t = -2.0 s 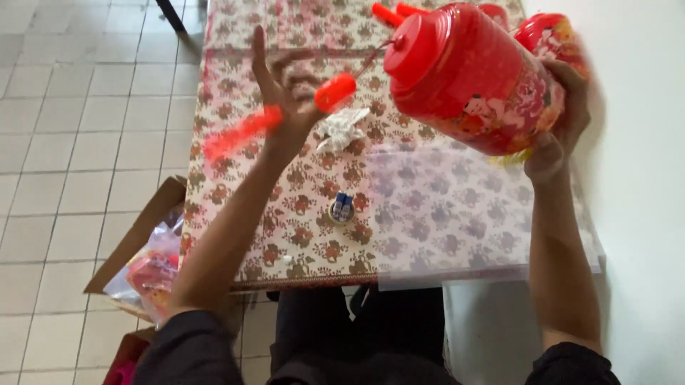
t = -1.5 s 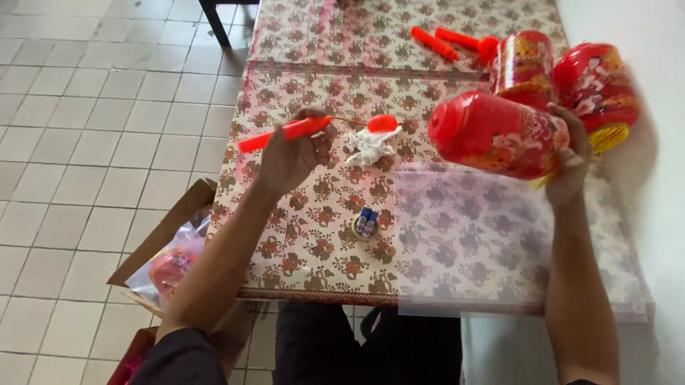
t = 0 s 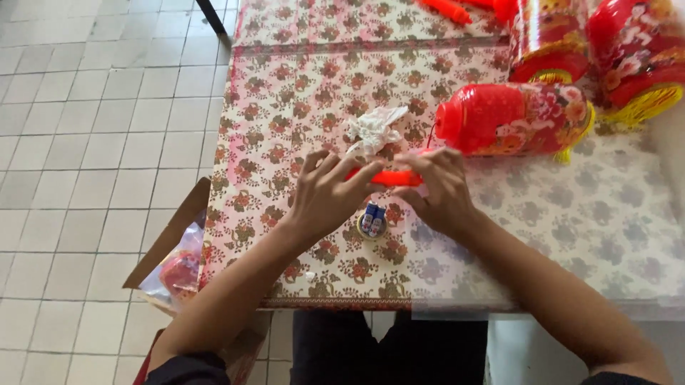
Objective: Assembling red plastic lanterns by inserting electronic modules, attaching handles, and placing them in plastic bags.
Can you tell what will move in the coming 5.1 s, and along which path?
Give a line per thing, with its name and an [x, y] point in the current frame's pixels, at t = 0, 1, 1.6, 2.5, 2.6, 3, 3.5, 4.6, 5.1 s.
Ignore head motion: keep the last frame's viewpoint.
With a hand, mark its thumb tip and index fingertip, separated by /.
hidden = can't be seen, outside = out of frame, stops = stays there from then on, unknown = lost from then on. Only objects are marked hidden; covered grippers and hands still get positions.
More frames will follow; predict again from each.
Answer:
red tubular lantern handle: [377, 178] [374, 184] [375, 184] [365, 195] [368, 189] [371, 189] [305, 132] [359, 173] [362, 170]
small red handle cap: [410, 179] [401, 182] [397, 183] [390, 192] [388, 189] [394, 187] [411, 175] [397, 176] [397, 176]
pair of blue and white batteries: [372, 219] [372, 219] [372, 219] [372, 219] [372, 219] [372, 219] [372, 219] [383, 216] [397, 199]
left hand: [385, 182]/[382, 160] [383, 195]/[385, 168] [382, 194]/[381, 172] [381, 211]/[378, 188] [379, 198]/[377, 179] [379, 200]/[376, 190] [324, 137]/[322, 120] [376, 182]/[377, 159] [376, 181]/[381, 156]
right hand: [394, 190]/[398, 160] [388, 192]/[397, 170] [386, 190]/[392, 174] [392, 191]/[390, 193] [384, 195]/[385, 188] [395, 190]/[396, 191] [400, 184]/[398, 178] [376, 215]/[373, 207] [385, 206]/[386, 193]

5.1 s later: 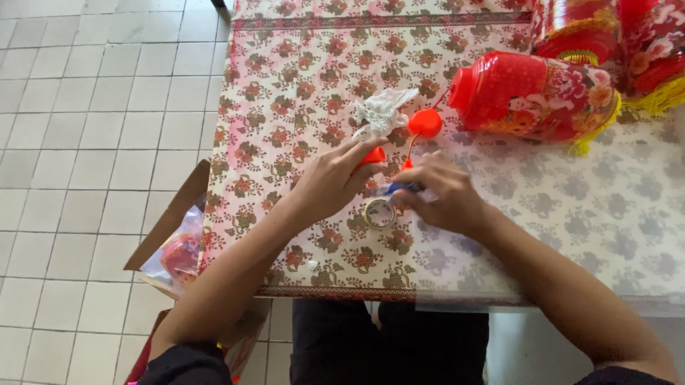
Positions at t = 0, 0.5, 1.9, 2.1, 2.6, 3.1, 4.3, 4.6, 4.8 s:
red tubular lantern handle: [369, 157] [378, 171] [382, 177] [381, 176] [374, 176] [380, 186] [385, 193] [382, 180] [380, 179]
pair of blue and white batteries: [405, 188] [412, 171] [422, 172] [414, 180] [411, 175] [409, 186] [413, 183] [422, 176] [399, 178]
left hand: [384, 169]/[390, 143] [394, 181]/[402, 155] [396, 186]/[403, 167] [393, 182]/[404, 165] [390, 179]/[397, 167] [395, 191]/[398, 176] [404, 203]/[404, 185] [398, 190]/[399, 174] [394, 192]/[398, 167]
right hand: [392, 195]/[393, 182] [405, 175]/[410, 157] [407, 177]/[412, 160] [401, 181]/[404, 167] [395, 181]/[403, 158] [397, 188]/[402, 174] [405, 190]/[422, 174] [419, 173]/[415, 161] [395, 183]/[399, 168]

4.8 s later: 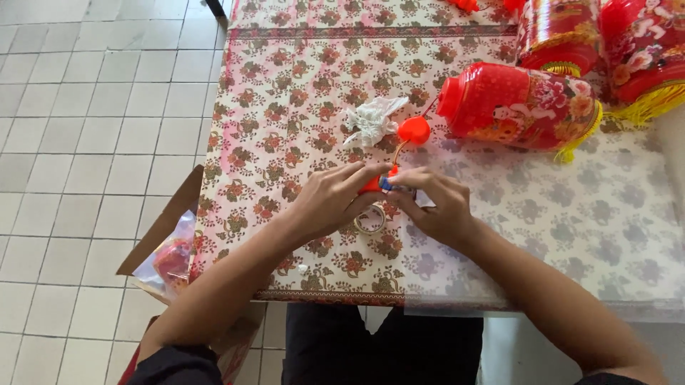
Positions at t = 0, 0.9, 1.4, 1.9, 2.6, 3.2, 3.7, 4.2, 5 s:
red tubular lantern handle: [369, 185] [342, 176] [358, 176] [362, 173] [369, 180] [363, 187] [370, 188] [381, 181] [371, 178]
small red handle cap: [393, 171] [393, 171] [393, 181] [401, 170] [390, 180] [391, 188] [392, 185] [403, 180] [398, 178]
round red electronic module: [413, 130] [413, 130] [413, 130] [424, 132] [425, 148] [422, 155] hidden hidden [424, 149]
pair of blue and white batteries: [386, 184] hidden hidden [378, 169] hidden hidden hidden hidden hidden
left hand: [383, 198]/[386, 173] [362, 177]/[353, 185] [371, 179]/[367, 175] [374, 186]/[371, 168] [377, 191]/[384, 173] [380, 194]/[388, 181] [379, 198]/[383, 177] [379, 189]/[385, 172] [379, 186]/[375, 169]
right hand: [384, 189]/[387, 174] [392, 184]/[387, 151] [388, 195]/[378, 177] [394, 183]/[393, 159] [389, 180]/[388, 169] [385, 190]/[387, 180] [387, 193]/[390, 176] [386, 187]/[392, 172] [387, 186]/[389, 170]

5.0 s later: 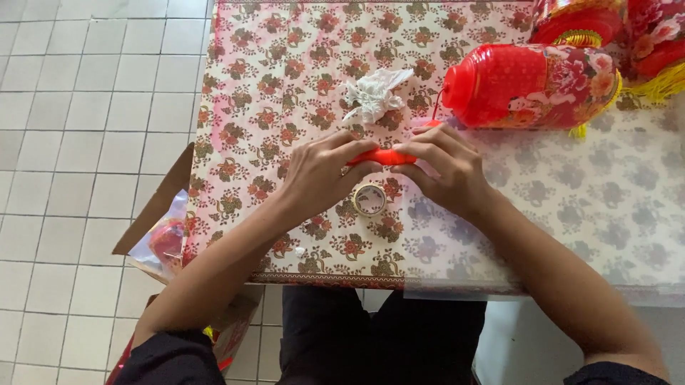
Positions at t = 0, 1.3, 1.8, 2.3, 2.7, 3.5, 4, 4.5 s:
red tubular lantern handle: [372, 157] [376, 164] [374, 161] [384, 154] [365, 170] [369, 162] [376, 159] [370, 160]
small red handle cap: [401, 157] [405, 161] [397, 160] [405, 152] [382, 167] [397, 161] stops
left hand: [380, 165]/[376, 148] [383, 176]/[381, 156] [379, 169]/[382, 149] [376, 161]/[385, 142] [372, 168]/[367, 185] [379, 174]/[372, 156] [378, 166]/[377, 153] [377, 174]/[371, 152]
right hand: [388, 166]/[392, 149] [384, 173]/[391, 157] [385, 173]/[389, 156] [390, 161]/[390, 143] [385, 173]/[378, 166] [386, 169]/[385, 152] stops

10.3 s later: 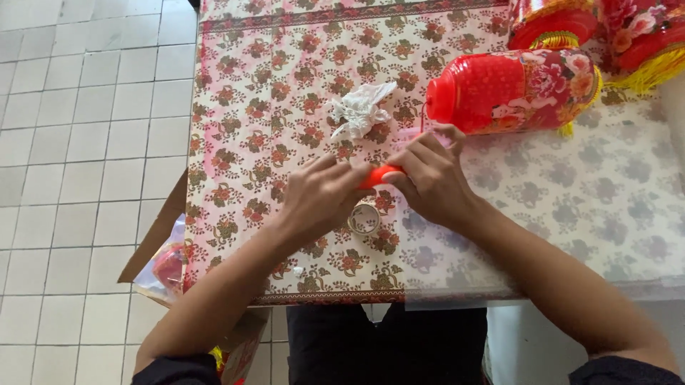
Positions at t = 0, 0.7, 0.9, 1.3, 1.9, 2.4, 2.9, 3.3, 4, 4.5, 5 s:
red floral plastic lantern: [513, 92] [513, 92] [513, 92] [513, 93] [452, 37] [224, 85] [288, 103] [304, 110] [330, 126] [323, 120] [345, 133]
red tubular lantern handle: [372, 176] [371, 172] [371, 175] [343, 131] [288, 125] [147, 83] [228, 95] [237, 107] [254, 106] [252, 109] [277, 113]
small red handle cap: [392, 171] [389, 171] [387, 172] [361, 124] [280, 99] [133, 74] [217, 82] [223, 93] [239, 85] [236, 89] [266, 93]
round red electronic module: hidden hidden hidden [408, 138] [334, 95] [65, 26] [189, 19] [206, 35] [235, 25] [226, 25] [265, 29]
crumpled white tissue: [361, 109] [361, 109] [361, 109] [361, 109] [361, 109] [361, 109] [392, 106] [329, 167] [370, 130] [349, 146] [401, 108]
left hand: [372, 188]/[372, 173] [363, 178]/[366, 163] [363, 176]/[369, 162] [334, 143]/[336, 128] [329, 148]/[310, 117] [197, 95]/[218, 66] [254, 91]/[266, 77] [279, 110]/[276, 98] [318, 131]/[295, 98] [311, 124]/[287, 105] [333, 163]/[312, 105]
right hand: [382, 176]/[393, 169] [377, 183]/[387, 160] [379, 190]/[390, 170] [433, 119]/[456, 69] [418, 83]/outside [364, 83]/[339, 50] [383, 101]/[384, 104] [349, 205]/[315, 151] [345, 155]/[344, 83] [349, 147]/[361, 71] [392, 123]/[383, 78]

